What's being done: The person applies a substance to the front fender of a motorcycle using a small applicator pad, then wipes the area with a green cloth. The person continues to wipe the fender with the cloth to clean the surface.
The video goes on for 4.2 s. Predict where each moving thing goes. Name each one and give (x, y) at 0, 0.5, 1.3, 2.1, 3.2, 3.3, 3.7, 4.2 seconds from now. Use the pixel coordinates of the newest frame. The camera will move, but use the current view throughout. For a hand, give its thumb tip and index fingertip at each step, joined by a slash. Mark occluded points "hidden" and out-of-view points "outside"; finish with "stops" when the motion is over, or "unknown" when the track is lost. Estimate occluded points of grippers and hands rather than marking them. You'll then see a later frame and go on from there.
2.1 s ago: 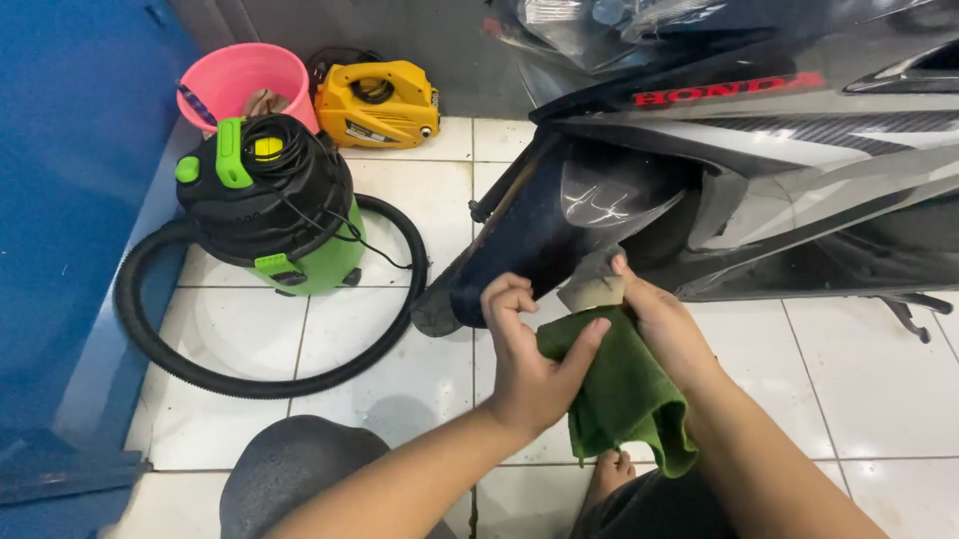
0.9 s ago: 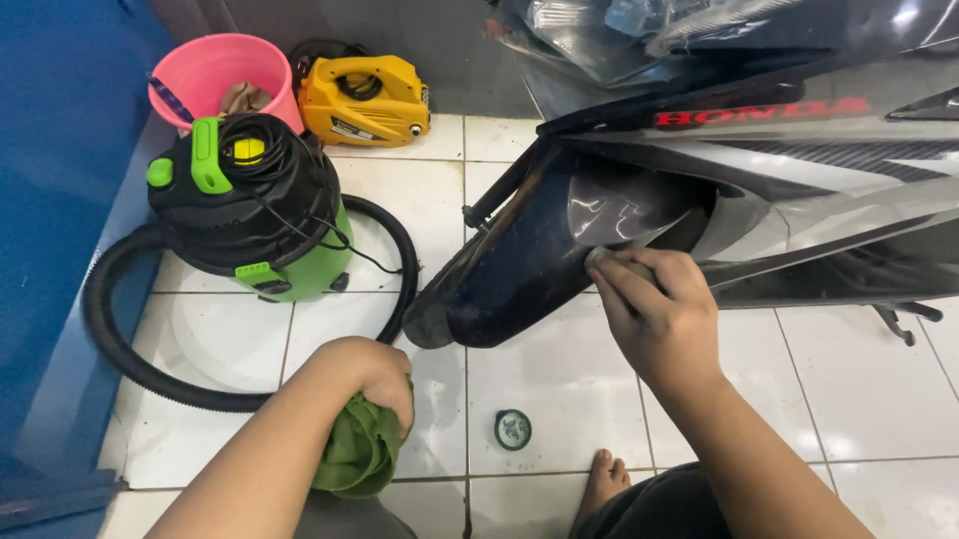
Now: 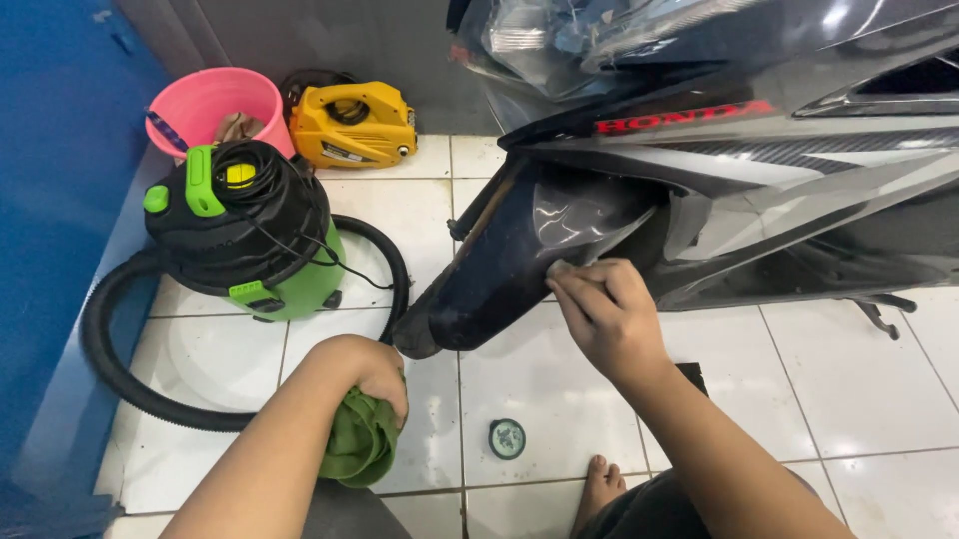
small round applicator pad: (563, 271) (604, 244) (583, 260) hidden hidden (463, 333) (459, 332) hidden
left hand: (403, 431)/(386, 399) (412, 422)/(388, 389) (406, 426)/(386, 390) (402, 426)/(396, 331) (397, 422)/(397, 332) (395, 423)/(394, 334) (386, 422)/(391, 338) (382, 422)/(390, 341)
right hand: (555, 275)/(551, 274) (597, 248)/(601, 246) (574, 267)/(576, 265) (511, 309)/(510, 309) (489, 332)/(484, 335) (470, 338)/(467, 344) (462, 334)/(461, 339) (451, 317)/(457, 322)

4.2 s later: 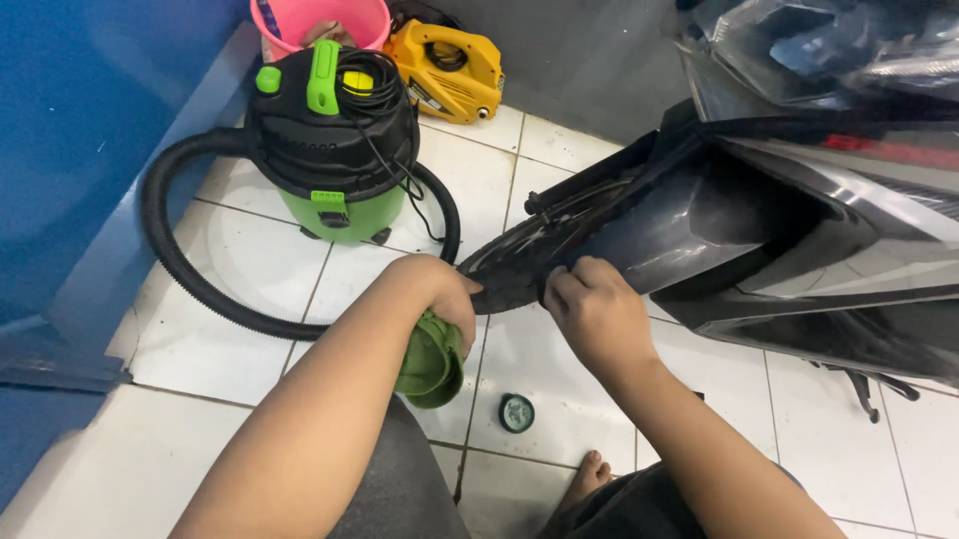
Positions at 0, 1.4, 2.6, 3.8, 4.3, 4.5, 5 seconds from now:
green cloth: (430, 361) (449, 367) (452, 359) (434, 347) (439, 344) (443, 346) (453, 347)
small round applicator pad: hidden hidden hidden (665, 259) (697, 216) hidden hidden
left hand: (476, 357)/(473, 288) (496, 369)/(487, 296) (505, 369)/(488, 286) (480, 335)/(475, 292) (487, 334)/(476, 288) (492, 335)/(476, 290) (504, 352)/(479, 281)
right hand: (559, 279)/(562, 287) (586, 310)/(590, 320) (613, 301)/(617, 299) (659, 261)/(660, 256) (704, 218)/(703, 213) (697, 243)/(696, 236) (701, 215)/(700, 211)

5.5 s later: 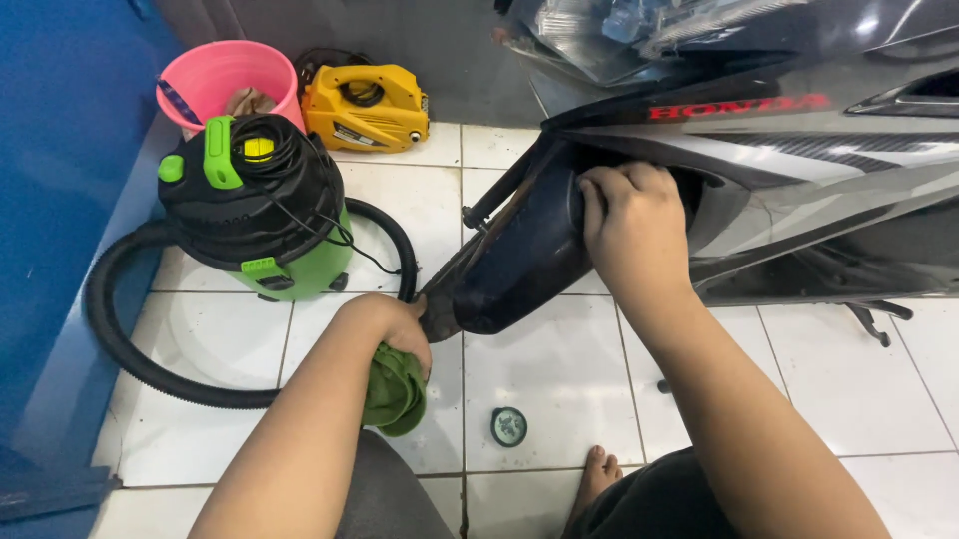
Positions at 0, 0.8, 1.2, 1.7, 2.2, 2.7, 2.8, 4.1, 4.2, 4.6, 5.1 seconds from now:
green cloth: (394, 389) (395, 386) (393, 387) (391, 388) (394, 390) (397, 389) (400, 388) (339, 438) (341, 433) (338, 435) (411, 423)
small round applicator pad: hidden hidden hidden hidden hidden hidden hidden (524, 397) (521, 410) (504, 422) (503, 423)
left hand: (434, 380)/(413, 301) (439, 378)/(411, 309) (437, 378)/(415, 305) (444, 391)/(413, 305) (445, 391)/(415, 304) (444, 386)/(418, 310) (434, 397)/(422, 320) (392, 426)/(386, 361) (394, 424)/(386, 358) (390, 419)/(397, 357) (445, 410)/(449, 366)
right hand: (591, 182)/(592, 182) (636, 207)/(636, 205) (652, 210)/(651, 208) (628, 219)/(626, 217) (640, 192)/(641, 195) (615, 185)/(617, 181) (629, 183)/(629, 183) (538, 395)/(541, 375) (533, 406)/(538, 391) (514, 424)/(520, 409) (507, 393)/(515, 390)

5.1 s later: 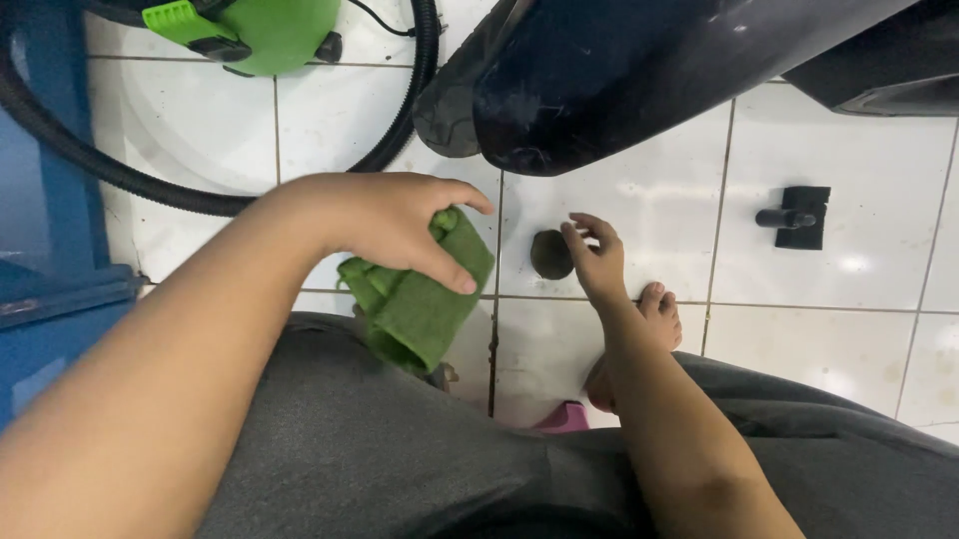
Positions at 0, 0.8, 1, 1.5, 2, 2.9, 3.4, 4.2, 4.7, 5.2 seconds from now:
green cloth: (420, 295) (550, 253) (556, 247) (567, 256) (607, 214) (578, 254) (566, 234) (576, 239) (603, 199) (603, 196)
left hand: (468, 291)/(479, 206) (540, 255)/(555, 186) (582, 223)/(560, 163) (548, 215)/(545, 146) (554, 230)/(538, 188) (578, 171)/(556, 191) (555, 172)/(535, 194) (579, 220)/(554, 219) (511, 175)/outside (538, 109)/(526, 5)
right hand: (560, 222)/(569, 215) (566, 253)/(559, 197) (593, 211)/(578, 177) (632, 218)/(570, 227) (635, 234)/(633, 191) (620, 201)/(625, 147) (631, 183)/(614, 176) (568, 244)/(591, 180) (602, 190)/(624, 174) (595, 187)/(618, 180)

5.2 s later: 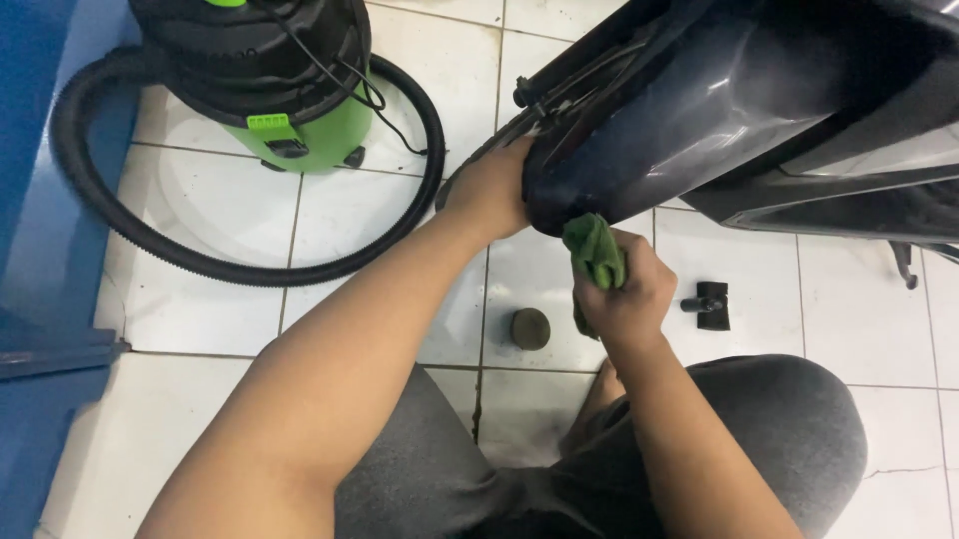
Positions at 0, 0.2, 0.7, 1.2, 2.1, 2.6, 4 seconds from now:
green cloth: (593, 256) (583, 255) (588, 260) (571, 250) (576, 263) (588, 249) (581, 247)
right hand: (587, 251)/(604, 245) (578, 252)/(591, 245) (579, 255)/(597, 249) (563, 246)/(582, 243) (570, 261)/(583, 256) (577, 247)/(593, 242) (567, 247)/(587, 242)

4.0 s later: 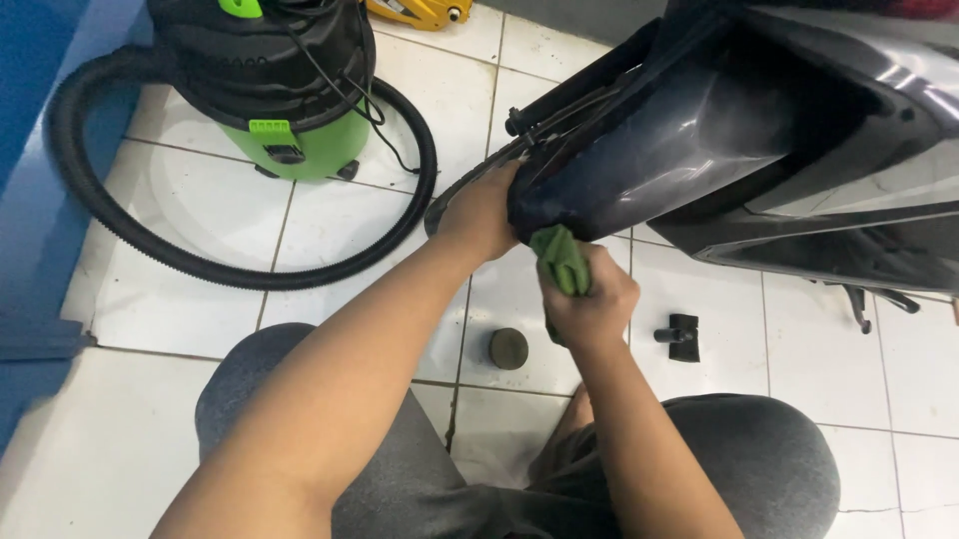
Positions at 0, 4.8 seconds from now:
green cloth: (560, 264) (556, 195)
left hand: (525, 226)/(521, 163) (554, 196)/(558, 172)

